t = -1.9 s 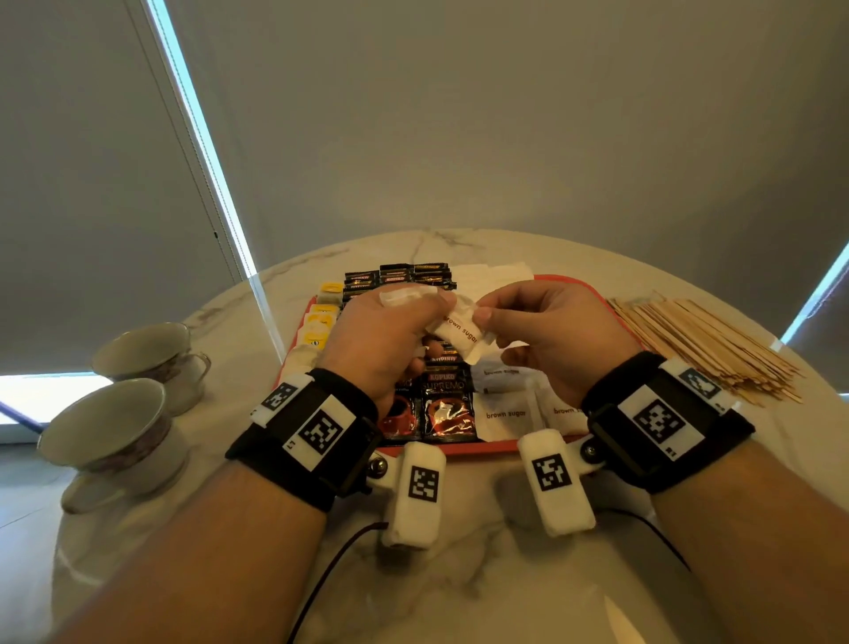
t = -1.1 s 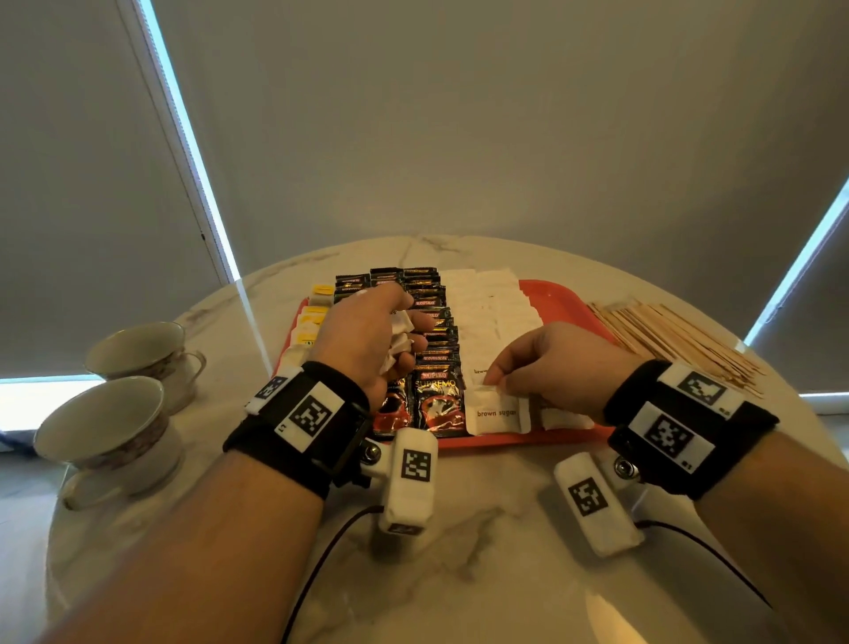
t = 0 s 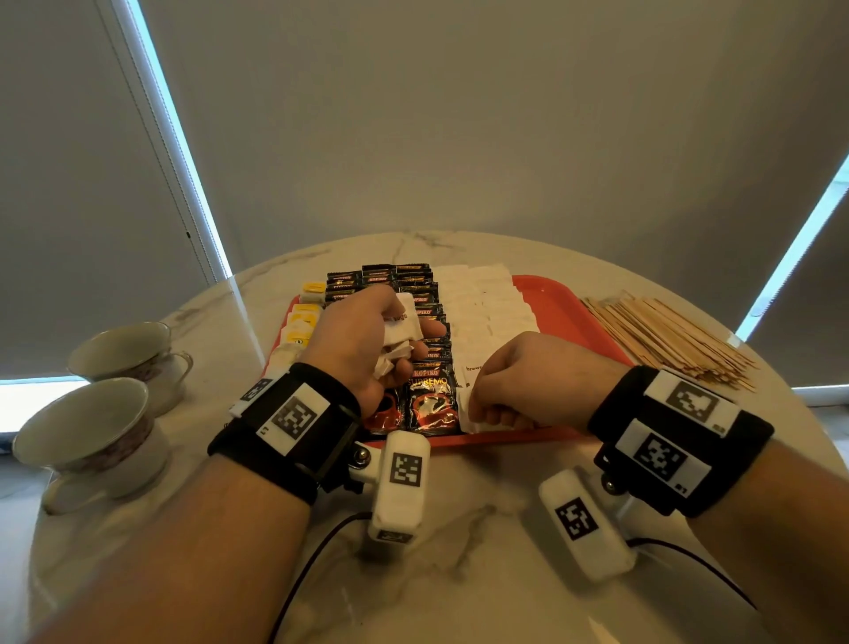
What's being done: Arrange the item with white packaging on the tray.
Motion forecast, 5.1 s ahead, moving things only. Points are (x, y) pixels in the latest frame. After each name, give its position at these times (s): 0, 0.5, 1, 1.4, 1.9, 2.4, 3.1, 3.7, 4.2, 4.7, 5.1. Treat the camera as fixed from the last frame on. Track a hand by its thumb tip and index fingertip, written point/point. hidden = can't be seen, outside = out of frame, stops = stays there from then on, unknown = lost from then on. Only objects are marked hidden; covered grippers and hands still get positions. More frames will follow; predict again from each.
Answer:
white brown sugar packet: (470, 412) (493, 409) (493, 409) (493, 409) (493, 409) (493, 409) (493, 409) (493, 409) (493, 409) (500, 407) (517, 407)
white brown sugar packet: (402, 320) (431, 313) (453, 315) (507, 331) (553, 396) stops
white brown sugar packet: (391, 357) (411, 358) (413, 359) (415, 359) (442, 388) (465, 388) (470, 350) (475, 317) (508, 321) (549, 354) (554, 358)
left hand: (397, 311)/(411, 309) (441, 297)/(445, 306) (445, 315)/(446, 312) (439, 327)/(439, 312) (444, 367)/(473, 340) (446, 386)/(478, 345) (453, 363)/(460, 316) (464, 330)/(441, 307) (461, 312)/(449, 296) (497, 390)/(506, 376) (488, 413)/(514, 375)
right hand: (474, 393)/(470, 415) (449, 332)/(458, 333) (470, 300)/(471, 306) (519, 325)/(514, 319) (563, 387)/(566, 384) (543, 354)/(539, 357) (562, 290)/(556, 303) (465, 309)/(472, 310) (515, 319)/(516, 317) (560, 358)/(557, 354) (553, 326)/(557, 331)

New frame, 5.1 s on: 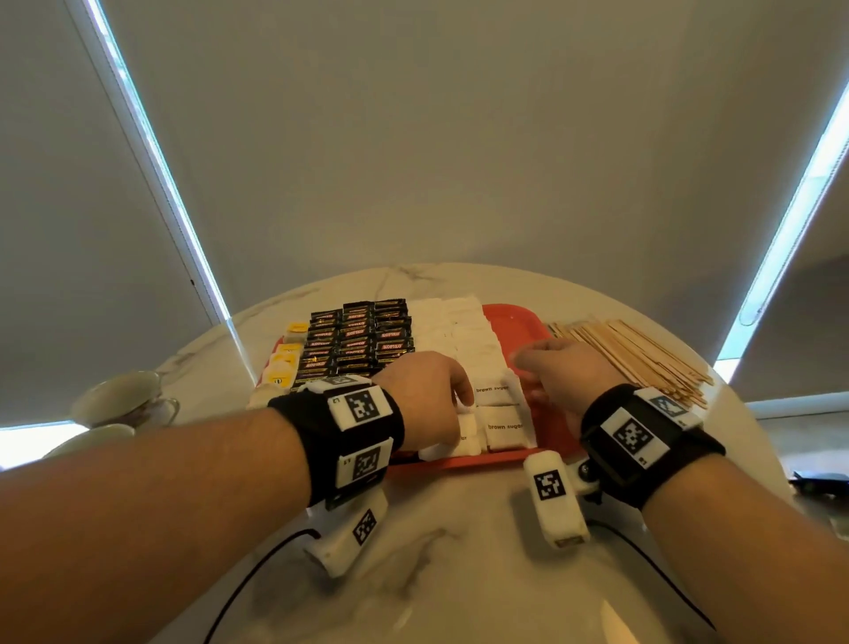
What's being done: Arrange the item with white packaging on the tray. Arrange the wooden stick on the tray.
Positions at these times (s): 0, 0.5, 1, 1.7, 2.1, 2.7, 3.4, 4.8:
white brown sugar packet: (463, 436) (478, 440) (471, 427) (433, 353) (433, 353) (433, 353) (433, 353) hidden
pile of wooden stir sticks: (637, 359) (637, 359) (637, 359) (637, 359) (593, 353) (573, 384) (351, 606) (394, 634)
left hand: (444, 442)/(470, 404) (462, 423)/(497, 391) (467, 433)/(460, 411) (442, 459)/(426, 452) (415, 401)/(403, 396) (385, 372)/(383, 369) (414, 482)/(427, 474) (254, 414)/(263, 424)
right hand: (504, 357)/(510, 361) (512, 320)/(507, 340) (516, 305)/(502, 328) (502, 277)/(508, 298) (584, 326)/(613, 321) (554, 397)/(578, 345) outside/(335, 547) (312, 555)/(329, 538)

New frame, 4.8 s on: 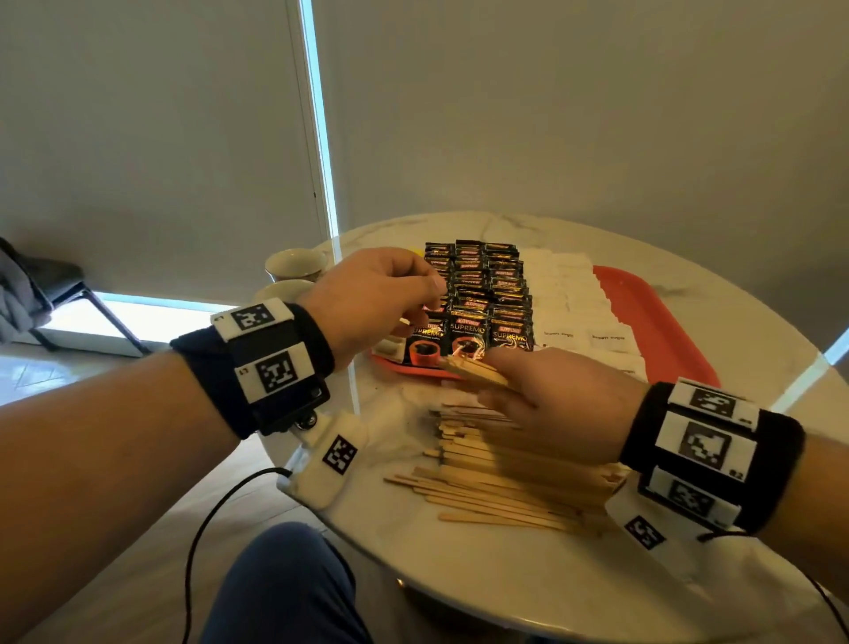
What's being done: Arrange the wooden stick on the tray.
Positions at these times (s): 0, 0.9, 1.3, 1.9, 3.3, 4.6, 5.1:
bundle of wooden stir sticks: (488, 376) (547, 323) (545, 286) (566, 253) (562, 201) (534, 189) (536, 194)
left hand: (438, 280)/(443, 289) (479, 248)/(488, 262) (512, 227)/(509, 233) (534, 362)/(536, 372) (511, 189)/(551, 223) (564, 160)/(554, 138) (549, 155)/(564, 133)
right hand: (473, 390)/(480, 386) (497, 305)/(499, 327) (529, 268)/(520, 288) (553, 209)/(539, 227) (538, 167)/(534, 192) (537, 189)/(525, 204) (536, 190)/(531, 205)

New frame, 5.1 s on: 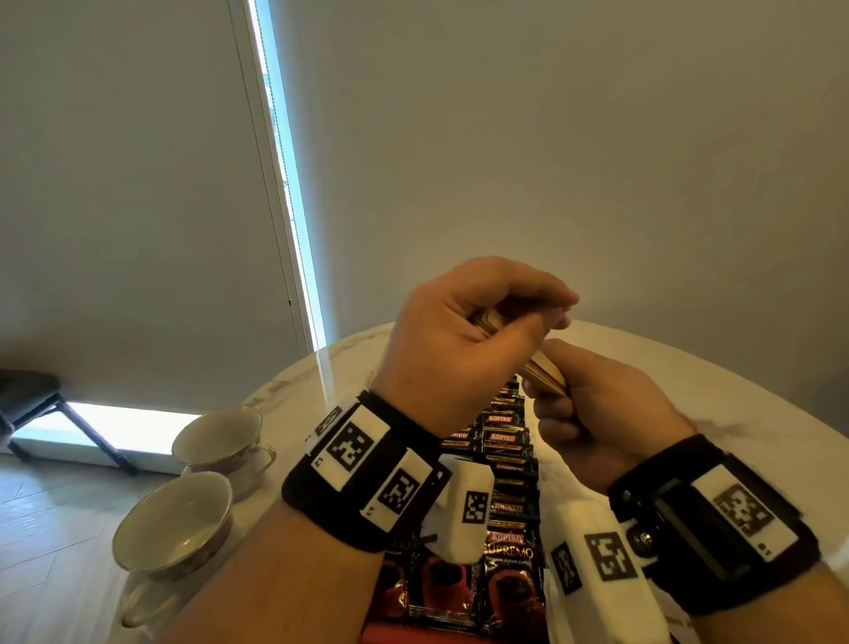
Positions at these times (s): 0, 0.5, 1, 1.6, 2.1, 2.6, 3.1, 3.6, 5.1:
bundle of wooden stir sticks: (525, 356) (489, 369) (597, 442) (730, 529) (769, 605) (765, 596) (752, 589) (761, 592) outside
left hand: (536, 312)/(554, 287) (541, 299)/(506, 358) (555, 286)/(568, 335) (699, 515)/(698, 528) (716, 543)/(697, 530) (741, 601)/(709, 566) (736, 600)/(735, 572) (761, 623)/(764, 592) outside
right hand: (527, 341)/(521, 362) (515, 324)/(455, 368) (552, 422)/(575, 411) (716, 523)/(737, 547) (757, 537)/(782, 561) (756, 566)/(767, 570) (708, 483)/(663, 486) (732, 485)/(672, 489) outside

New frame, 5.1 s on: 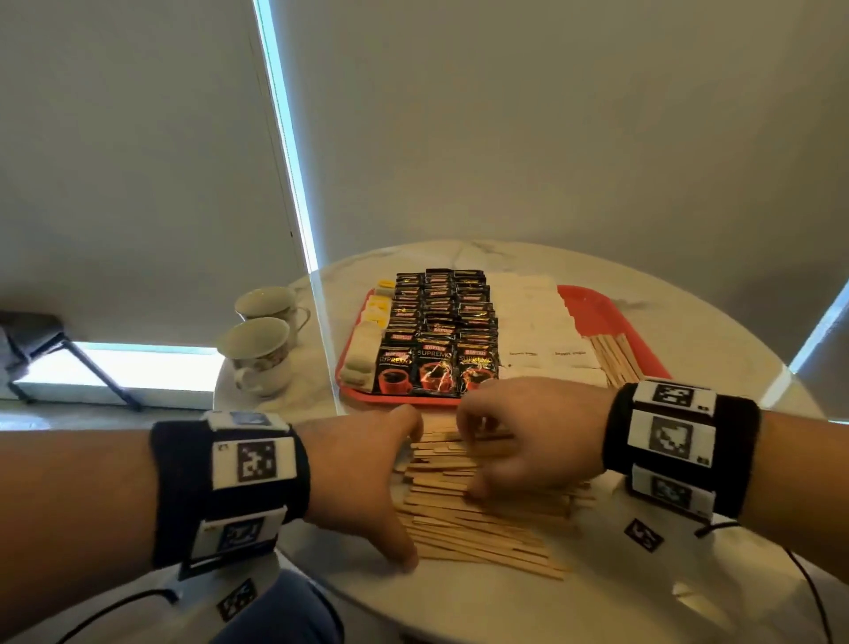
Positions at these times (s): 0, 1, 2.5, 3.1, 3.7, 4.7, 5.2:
bundle of wooden stir sticks: (484, 445) (456, 368) (468, 221) (446, 209) (454, 188) (452, 185) (467, 195)
left hand: (424, 570)/(428, 443) (401, 366)/(394, 333) (417, 232)/(469, 247) (466, 173)/(462, 208) (486, 158)/(482, 185) (507, 181)/(484, 191) (507, 157)/(496, 202)
right hand: (464, 490)/(457, 442) (427, 356)/(437, 370) (427, 212)/(442, 237) (423, 250)/(425, 245) (476, 186)/(461, 206) (465, 204)/(453, 216) (467, 219)/(473, 223)

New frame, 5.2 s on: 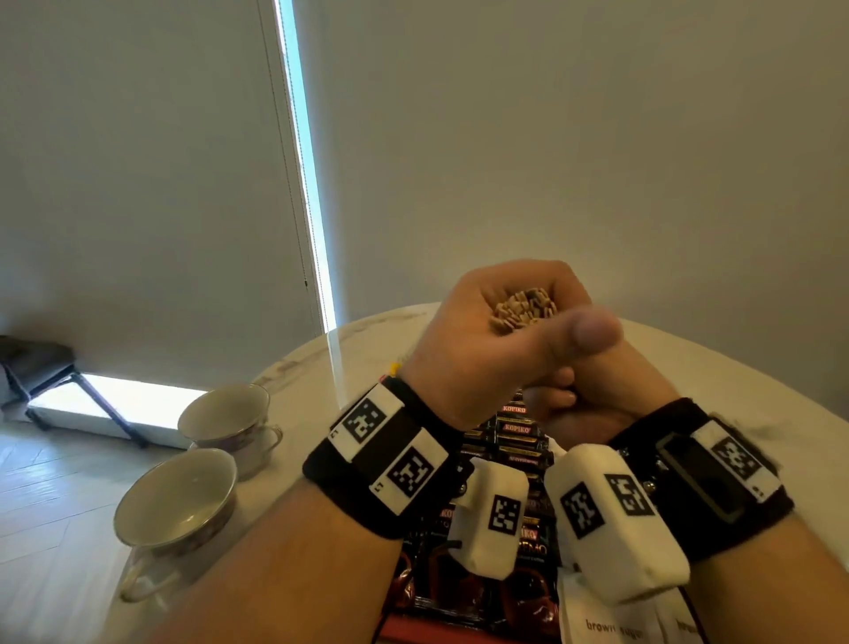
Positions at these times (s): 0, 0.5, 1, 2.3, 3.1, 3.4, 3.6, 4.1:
bundle of wooden stir sticks: (525, 315) (499, 310) (579, 389) (706, 457) (729, 468) (740, 504) stops
left hand: (622, 277)/(580, 334) (618, 320)/(560, 342) (543, 259)/(539, 310) (675, 433)/(658, 418) (712, 472)/(707, 459) (654, 581)/(632, 586) outside outside
right hand: (517, 320)/(526, 329) (509, 332)/(503, 342) (527, 395)/(580, 373) (690, 413)/(706, 418) (739, 488)/(739, 484) (640, 620)/(638, 594) outside outside

